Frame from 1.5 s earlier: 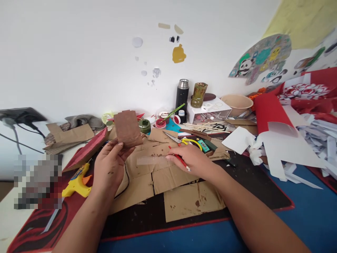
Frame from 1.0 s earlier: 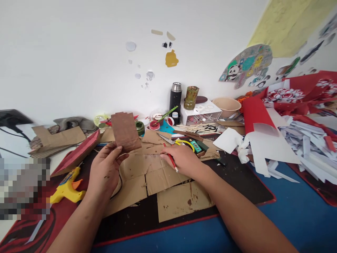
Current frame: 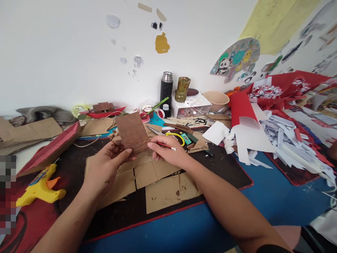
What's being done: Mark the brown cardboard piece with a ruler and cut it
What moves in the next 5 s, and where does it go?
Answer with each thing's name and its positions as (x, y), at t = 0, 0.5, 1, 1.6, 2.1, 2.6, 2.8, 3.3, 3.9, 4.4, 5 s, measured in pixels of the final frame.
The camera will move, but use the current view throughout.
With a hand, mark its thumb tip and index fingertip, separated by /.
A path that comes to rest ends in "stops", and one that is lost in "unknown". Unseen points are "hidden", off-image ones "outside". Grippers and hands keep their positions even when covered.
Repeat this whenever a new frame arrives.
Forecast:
brown cardboard piece: (133, 133) (132, 135) (131, 136) (123, 136) (121, 134) (132, 153) (135, 159) (135, 142) (106, 133) stops
clear plastic ruler: (139, 160) (139, 160) (139, 160) (139, 160) (140, 160) (161, 133) (150, 136) (159, 136) (151, 143) (143, 158) (142, 158)
red pencil: (165, 146) (163, 147) (164, 147) (163, 145) (160, 158) (175, 136) (169, 141) (173, 137) (168, 141) (163, 152) (163, 152)
left hand: (134, 148)/(130, 141) (133, 147)/(130, 144) (132, 146)/(130, 143) (116, 138)/(116, 137) (115, 139)/(115, 135) (119, 141)/(120, 140) (127, 144)/(127, 143) (136, 154)/(137, 149) (108, 137)/(108, 136) (112, 137)/(112, 137) (115, 140)/(112, 137)
right hand: (146, 144)/(150, 150) (147, 145)/(151, 152) (146, 146)/(151, 152) (148, 145)/(151, 141) (150, 158)/(152, 154) (154, 131)/(159, 137) (145, 146)/(151, 147) (151, 135)/(154, 138) (148, 137)/(149, 147) (137, 157)/(150, 163) (136, 160)/(149, 165)

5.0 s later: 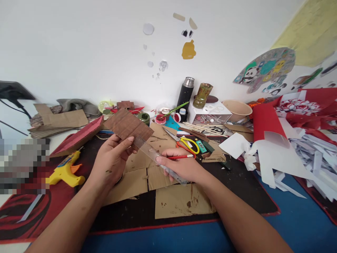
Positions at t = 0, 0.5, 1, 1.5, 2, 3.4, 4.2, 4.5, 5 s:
brown cardboard piece: (130, 127) (130, 126) (130, 125) (130, 122) (131, 124) (129, 124) (136, 126) (146, 132) (152, 132)
clear plastic ruler: (160, 160) (160, 161) (161, 161) (160, 161) (160, 160) (160, 162) (164, 174) (169, 185) (174, 183)
left hand: (136, 137)/(132, 134) (135, 136)/(134, 131) (139, 139)/(136, 132) (139, 139)/(133, 136) (140, 139)/(130, 137) (138, 140)/(132, 136) (144, 144)/(140, 138) (155, 152)/(150, 145) (158, 150)/(155, 143)
right hand: (152, 160)/(163, 167) (153, 160)/(161, 168) (154, 159)/(161, 167) (154, 160)/(160, 167) (155, 160)/(159, 167) (152, 162)/(158, 169) (154, 153)/(160, 163) stops

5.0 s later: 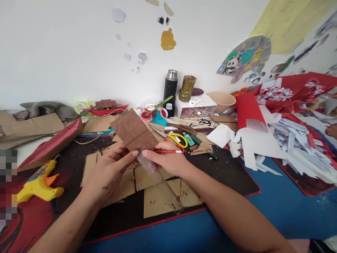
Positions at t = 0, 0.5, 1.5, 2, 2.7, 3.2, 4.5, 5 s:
brown cardboard piece: (134, 131) (134, 130) (129, 129) (130, 129) (130, 129) (130, 129) (131, 130) (128, 128)
clear plastic ruler: (160, 181) (158, 181) (157, 177) stops
red pencil: (167, 151) (166, 151) (165, 153) (165, 153) (165, 154) (165, 154) (165, 155) (163, 157)
left hand: (141, 150)/(139, 142) (141, 153)/(138, 150) (137, 150)/(136, 148) (135, 149)/(135, 150) (139, 151)/(134, 154) (137, 151)/(134, 154) (139, 152)/(137, 152) (138, 150)/(133, 153)

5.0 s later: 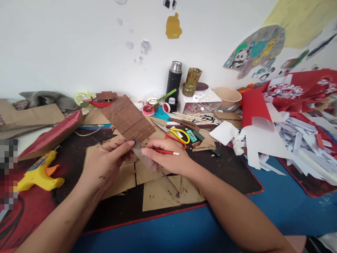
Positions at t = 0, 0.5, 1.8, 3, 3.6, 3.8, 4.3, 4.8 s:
clear plastic ruler: (157, 170) (156, 170) (157, 172) (156, 173) (153, 172) (151, 171) (150, 176) (149, 180)
red pencil: (164, 152) (164, 151) (164, 150) (162, 152) (162, 153) (165, 149) (165, 146) (171, 142)
right hand: (140, 151)/(146, 159) (140, 150)/(148, 158) (140, 151)/(146, 158) (140, 152)/(147, 160) (138, 152)/(148, 160) (141, 146)/(147, 154) (143, 142)/(147, 149) (148, 133)/(151, 143)

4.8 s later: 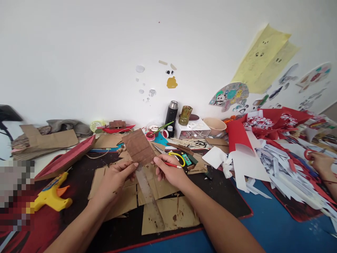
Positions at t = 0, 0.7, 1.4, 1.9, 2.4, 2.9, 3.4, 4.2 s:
clear plastic ruler: (150, 199) (151, 199) (150, 199) (150, 199) (150, 199) (151, 199) (150, 196) (150, 191)
left hand: (143, 163)/(137, 171) (143, 164)/(137, 172) (143, 164)/(137, 173) (143, 164)/(137, 172) (142, 164)/(136, 173) (142, 165)/(137, 173) (140, 163)/(136, 168) (138, 161)/(134, 164)
right hand: (152, 157)/(152, 165) (151, 158)/(153, 167) (151, 158)/(154, 168) (150, 158)/(154, 167) (150, 159)/(152, 168) (149, 161)/(151, 170) (151, 158)/(150, 166) (155, 160)/(146, 170)

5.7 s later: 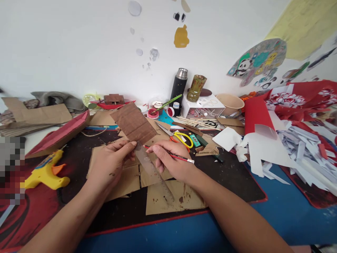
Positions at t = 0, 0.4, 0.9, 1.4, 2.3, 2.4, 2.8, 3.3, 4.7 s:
left hand: (140, 144)/(134, 150) (140, 144)/(136, 150) (144, 146)/(141, 149) (144, 147)/(142, 148) (143, 145)/(140, 150) (144, 146)/(139, 153) (144, 146)/(140, 150) stops

